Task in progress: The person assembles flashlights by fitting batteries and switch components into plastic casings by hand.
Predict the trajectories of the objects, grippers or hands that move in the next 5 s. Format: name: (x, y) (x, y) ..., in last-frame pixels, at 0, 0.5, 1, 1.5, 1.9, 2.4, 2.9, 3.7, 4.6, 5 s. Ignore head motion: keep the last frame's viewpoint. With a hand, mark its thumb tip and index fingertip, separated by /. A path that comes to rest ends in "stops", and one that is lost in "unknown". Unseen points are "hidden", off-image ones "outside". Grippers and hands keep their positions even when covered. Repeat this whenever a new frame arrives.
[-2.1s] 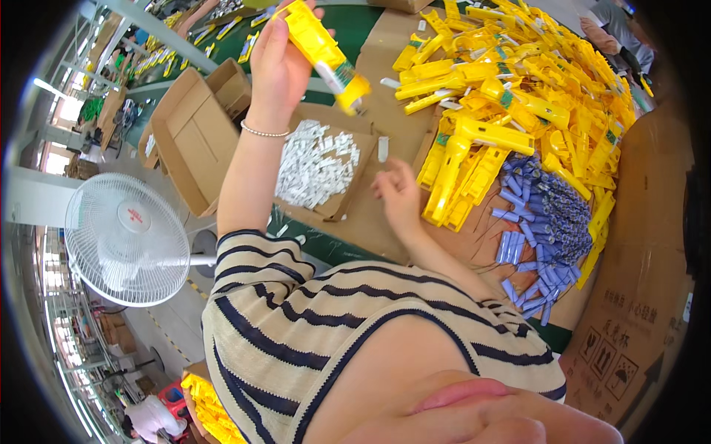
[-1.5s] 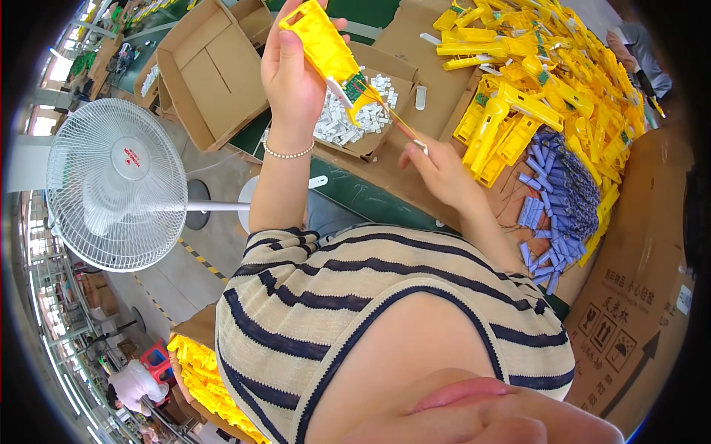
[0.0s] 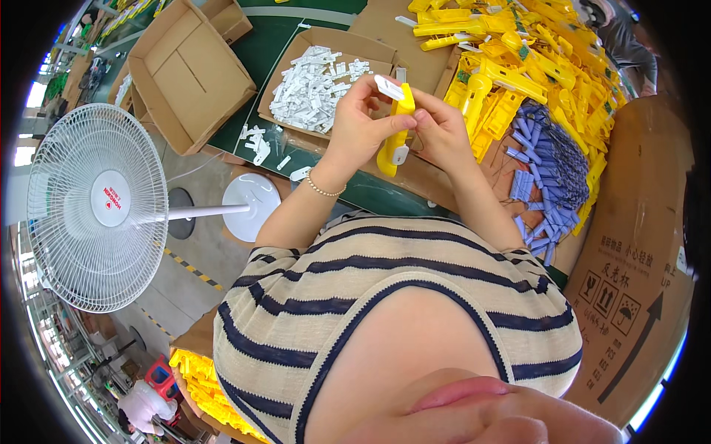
yellow flashlight casing with wired switch: (397, 128) (410, 162) (412, 156) (404, 131) (389, 101) (388, 106) (389, 119) (406, 117) (344, 124) (301, 168)
blue battery with wires: hidden hidden hidden hidden hidden hidden hidden (418, 123) (351, 127) (296, 153)
left hand: (409, 116)/(396, 85) (401, 152)/(411, 134) (413, 132)/(410, 83) (412, 119)/(406, 79) (394, 123)/(384, 82) (395, 122)/(391, 94) (396, 132)/(399, 105) (411, 151)/(406, 106) (364, 148)/(342, 108) (306, 167)/(301, 144)
right hand: (404, 118)/(401, 91) (431, 146)/(393, 114) (431, 116)/(396, 96) (407, 104)/(410, 83) (401, 115)/(399, 110) (398, 142)/(405, 142) (509, 154)/(509, 142) (421, 123)/(422, 106) (347, 131)/(354, 105) (303, 146)/(305, 128)

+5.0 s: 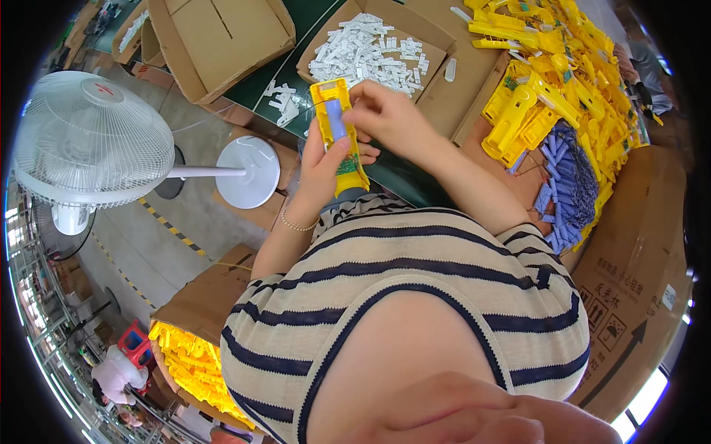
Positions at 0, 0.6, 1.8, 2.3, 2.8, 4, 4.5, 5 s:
yellow flashlight casing with wired switch: (339, 138) (326, 131) (409, 124) outside outside outside outside hidden
blue battery with wires: (336, 120) (321, 117) (447, 111) outside outside outside hidden hidden
yellow flashlight casing with wired switch: (502, 94) (502, 94) (502, 94) (502, 94) (502, 94) (532, 63) (493, 64) (445, 23)
small white plastic piece: hidden (397, 56) (460, 86) hidden hidden hidden hidden hidden
left hand: (347, 138)/(343, 112) (331, 133)/(328, 109) (387, 97)/(421, 97) outside outside (514, 80)/(516, 68) (494, 59)/(499, 55) (443, 36)/(442, 11)
right hand: (347, 114)/(351, 95) (407, 60)/(403, 52) (460, 94)/(449, 84) (437, 88)/(448, 78) (426, 102)/(430, 97) (510, 97)/(554, 81) (504, 113)/(476, 73) (479, 154)/(471, 121)

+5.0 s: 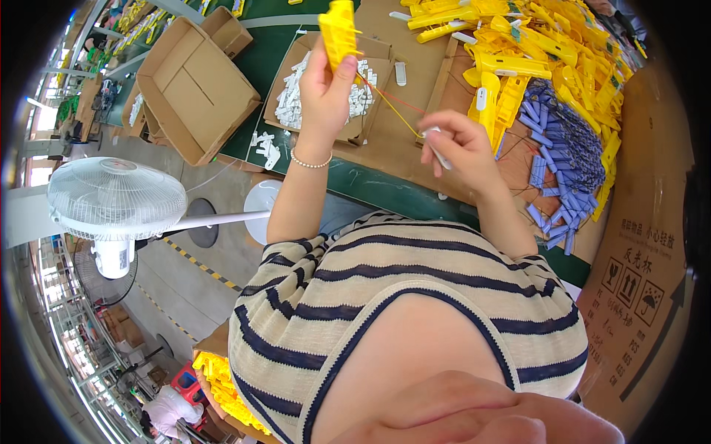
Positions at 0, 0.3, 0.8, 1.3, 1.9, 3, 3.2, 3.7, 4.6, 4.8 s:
yellow flashlight casing with wired switch: (340, 42) (336, 62) (314, 64) (339, 69) (391, 113) (373, 107) (383, 95) (406, 108) (417, 135) (419, 142)
left hand: (345, 54)/(339, 30) (330, 59)/(342, 41) (315, 69)/(316, 45) (338, 78)/(348, 60) (386, 97)/(405, 94) (370, 90)/(372, 82) (392, 100)/(389, 83) (401, 122)/(410, 94) (394, 125)/(395, 113) (375, 105)/(375, 83)
right hand: (429, 146)/(415, 117) (469, 145)/(439, 103) (436, 129)/(424, 103) (463, 131)/(434, 125) (451, 63)/(433, 70) (460, 82)/(441, 87) (433, 96)/(423, 107) (438, 76)/(436, 98) (409, 140)/(398, 83) (415, 141)/(399, 91)

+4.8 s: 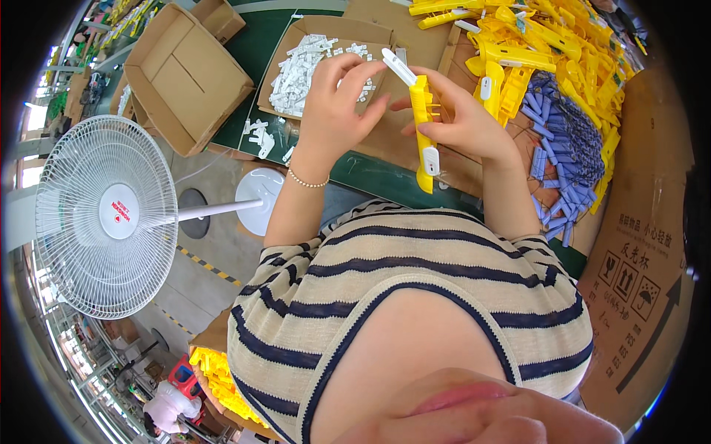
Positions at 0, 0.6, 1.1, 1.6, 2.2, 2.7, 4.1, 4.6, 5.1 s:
yellow flashlight casing with wired switch: (424, 131) (419, 111) (409, 91) (410, 131) (388, 78) (381, 78) (399, 97) (389, 91) (387, 85)
blue battery with wires: hidden hidden hidden hidden hidden hidden (418, 94) (419, 90) (429, 104)
left hand: (378, 91)/(379, 68) (405, 107)/(416, 82) (404, 113)/(398, 76) (404, 110)/(399, 57) (389, 95)/(381, 62) (392, 96)/(383, 68) (406, 114)/(402, 88) (403, 118)/(386, 80) (398, 123)/(379, 73)
right hand: (421, 130)/(403, 77) (415, 99)/(416, 55) (399, 101)/(406, 52) (412, 104)/(388, 68) (400, 99)/(408, 90) (400, 116)/(408, 110) (419, 99)/(413, 85) (419, 91)/(419, 76) (398, 112)/(403, 99)

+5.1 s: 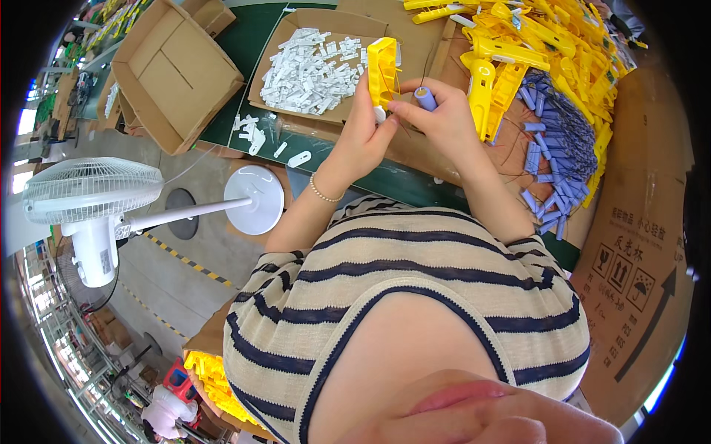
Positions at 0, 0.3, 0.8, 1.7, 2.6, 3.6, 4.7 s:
yellow flashlight casing with wired switch: (383, 80) (388, 83) (382, 84) (369, 79) (387, 84) (384, 86) (294, 150)
blue battery with wires: (425, 99) (426, 98) (432, 108) (409, 121) (403, 91) (392, 94) (292, 140)
left hand: (394, 118)/(375, 68) (394, 119)/(380, 69) (388, 116)/(375, 68) (385, 105)/(373, 70) (396, 112)/(382, 73) (395, 120)/(381, 80) (300, 153)/(301, 138)
right hand: (395, 106)/(400, 94) (396, 103)/(394, 98) (403, 97)/(399, 97) (390, 118)/(396, 114) (403, 93)/(404, 69) (394, 93)/(398, 79) (355, 49)/(352, 49)

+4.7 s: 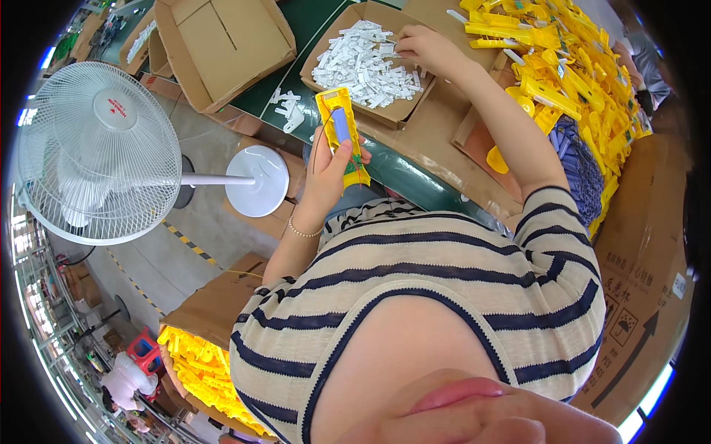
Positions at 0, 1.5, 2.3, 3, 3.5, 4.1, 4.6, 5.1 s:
yellow flashlight casing with wired switch: (342, 135) (431, 56) outside outside outside outside hidden hidden
blue battery with wires: (341, 125) (430, 68) outside outside outside outside hidden hidden
yellow flashlight casing with wired switch: hidden hidden outside outside outside (525, 8) (518, 27) (561, 60)
small white plastic piece: (393, 53) (455, 93) hidden hidden hidden hidden hidden hidden
left hand: (347, 141)/(348, 126) (403, 91)/(411, 78) outside (445, 1)/outside outside outside (340, 15)/outside (362, 37)/(365, 1)
right hand: (409, 54)/(406, 54) (446, 89)/(448, 86) (420, 106)/(421, 98) (416, 101)/(414, 94) (453, 83)/(460, 72) (423, 145)/(405, 106) (501, 136)/(480, 108) (505, 104)/(504, 94)

